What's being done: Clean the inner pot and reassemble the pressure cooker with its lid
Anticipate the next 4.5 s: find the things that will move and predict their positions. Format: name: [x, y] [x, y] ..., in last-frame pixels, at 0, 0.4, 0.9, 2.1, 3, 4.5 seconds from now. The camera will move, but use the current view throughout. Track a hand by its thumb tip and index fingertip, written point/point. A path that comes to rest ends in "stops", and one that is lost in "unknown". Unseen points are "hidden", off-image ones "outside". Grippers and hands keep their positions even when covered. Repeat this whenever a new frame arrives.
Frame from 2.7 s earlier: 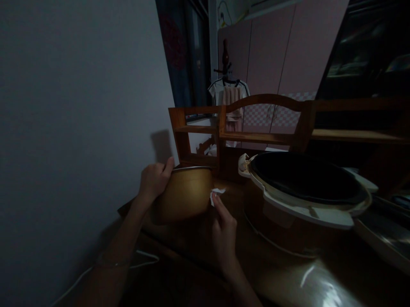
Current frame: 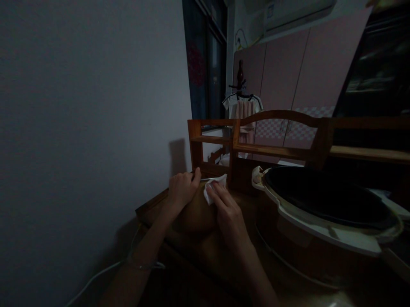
golden inner pot: [195, 206] [200, 200] [200, 203] [201, 198] [197, 199] [188, 197]
white tissue: [215, 188] [223, 189] [221, 184] [223, 214] [218, 204] [192, 208]
left hand: [200, 170]/[194, 182] [205, 165]/[197, 176] [218, 173]/[206, 188] [214, 170]/[201, 185] [208, 174]/[196, 188] [207, 169]/[196, 180]
right hand: [222, 204]/[206, 187] [233, 210]/[218, 190] [224, 199]/[214, 186] [230, 236]/[218, 221] [224, 224]/[215, 204] [199, 231]/[185, 208]

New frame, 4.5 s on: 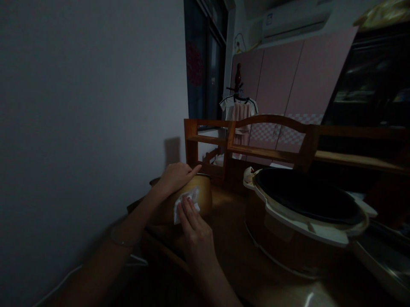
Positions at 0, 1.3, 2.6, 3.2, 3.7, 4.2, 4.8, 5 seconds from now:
golden inner pot: [182, 194] [186, 199] [191, 204] [195, 208] [193, 208] [194, 207] stops
white tissue: [186, 205] [216, 222] [223, 213] [228, 206] [225, 195] [218, 194] [199, 197] [207, 199]
left hand: [202, 168]/[190, 179] [191, 169]/[182, 180] [195, 175]/[178, 188] [200, 176]/[182, 189] [200, 177]/[182, 189] [203, 175]/[187, 190] [203, 175]/[187, 188] [200, 174]/[184, 188]
right hand: [191, 227]/[178, 204] [220, 221]/[217, 215] [226, 217]/[222, 209] [228, 217]/[226, 201] [227, 202]/[225, 192] [217, 215]/[212, 193] [201, 220]/[187, 206] [212, 220]/[200, 206]

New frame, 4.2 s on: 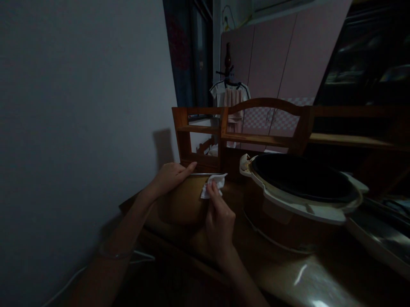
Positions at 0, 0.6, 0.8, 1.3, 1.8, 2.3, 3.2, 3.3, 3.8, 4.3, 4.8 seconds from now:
golden inner pot: [189, 200] [189, 199] [187, 197] [188, 196] [189, 197] [190, 192] [191, 193] [191, 193] [194, 192] stops
white tissue: [214, 184] [193, 190] [203, 190] [219, 189] [222, 201] [220, 194] [223, 207] [223, 206] [224, 201] [222, 201] [218, 202]
left hand: [197, 166]/[180, 183] [197, 165]/[180, 181] [193, 165]/[177, 181] [193, 164]/[176, 180] [193, 165]/[176, 180] [197, 161]/[182, 177] [197, 161]/[184, 178] [197, 160]/[184, 177] [202, 159]/[190, 175] [204, 157]/[192, 173] [205, 157]/[192, 173]
right hand: [214, 205]/[207, 183] [198, 212]/[182, 200] [210, 211]/[195, 198] [222, 205]/[215, 191] [224, 202]/[221, 194] [220, 216]/[216, 197] [224, 211]/[223, 202] [225, 212]/[224, 202] [223, 218]/[221, 200] [221, 222]/[217, 203] [218, 227]/[213, 204]

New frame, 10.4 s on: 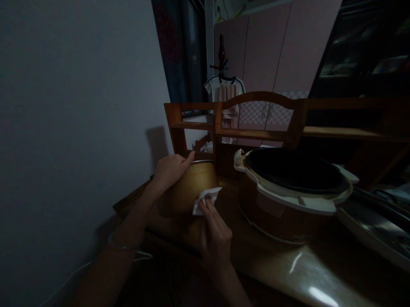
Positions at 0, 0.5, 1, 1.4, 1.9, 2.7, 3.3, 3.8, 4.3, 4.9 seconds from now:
white tissue: [206, 199] [209, 200] [222, 196] [222, 198] [221, 197] [218, 204] [218, 203] [218, 204] [217, 206] [215, 207]
left hand: [195, 154]/[185, 171] [194, 155]/[184, 173] [187, 157]/[176, 177] [189, 158]/[176, 177] [187, 159]/[172, 176] [184, 162]/[168, 175] [184, 161]/[168, 172] [185, 162]/[168, 171] [187, 159]/[171, 169] [193, 151]/[178, 159]
right hand: [209, 224]/[200, 203] [215, 223]/[205, 204] [226, 207]/[222, 196] [226, 208]/[222, 197] [224, 205]/[221, 195] [221, 202]/[217, 196] [220, 201]/[217, 196] [220, 202]/[217, 197] [222, 204]/[217, 198] [215, 212]/[215, 201]

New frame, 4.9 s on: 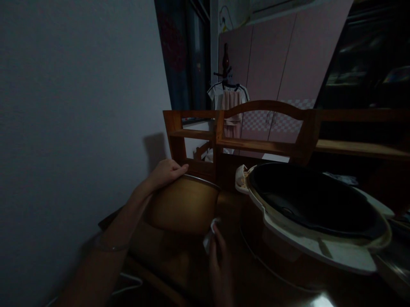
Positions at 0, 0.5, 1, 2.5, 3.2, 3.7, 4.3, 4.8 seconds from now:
left hand: [189, 167]/[171, 177] [189, 167]/[171, 178] [188, 168]/[171, 181] [183, 173]/[168, 189] [186, 171]/[174, 187] [186, 170]/[178, 185] [186, 171]/[179, 183] [186, 172]/[180, 182]

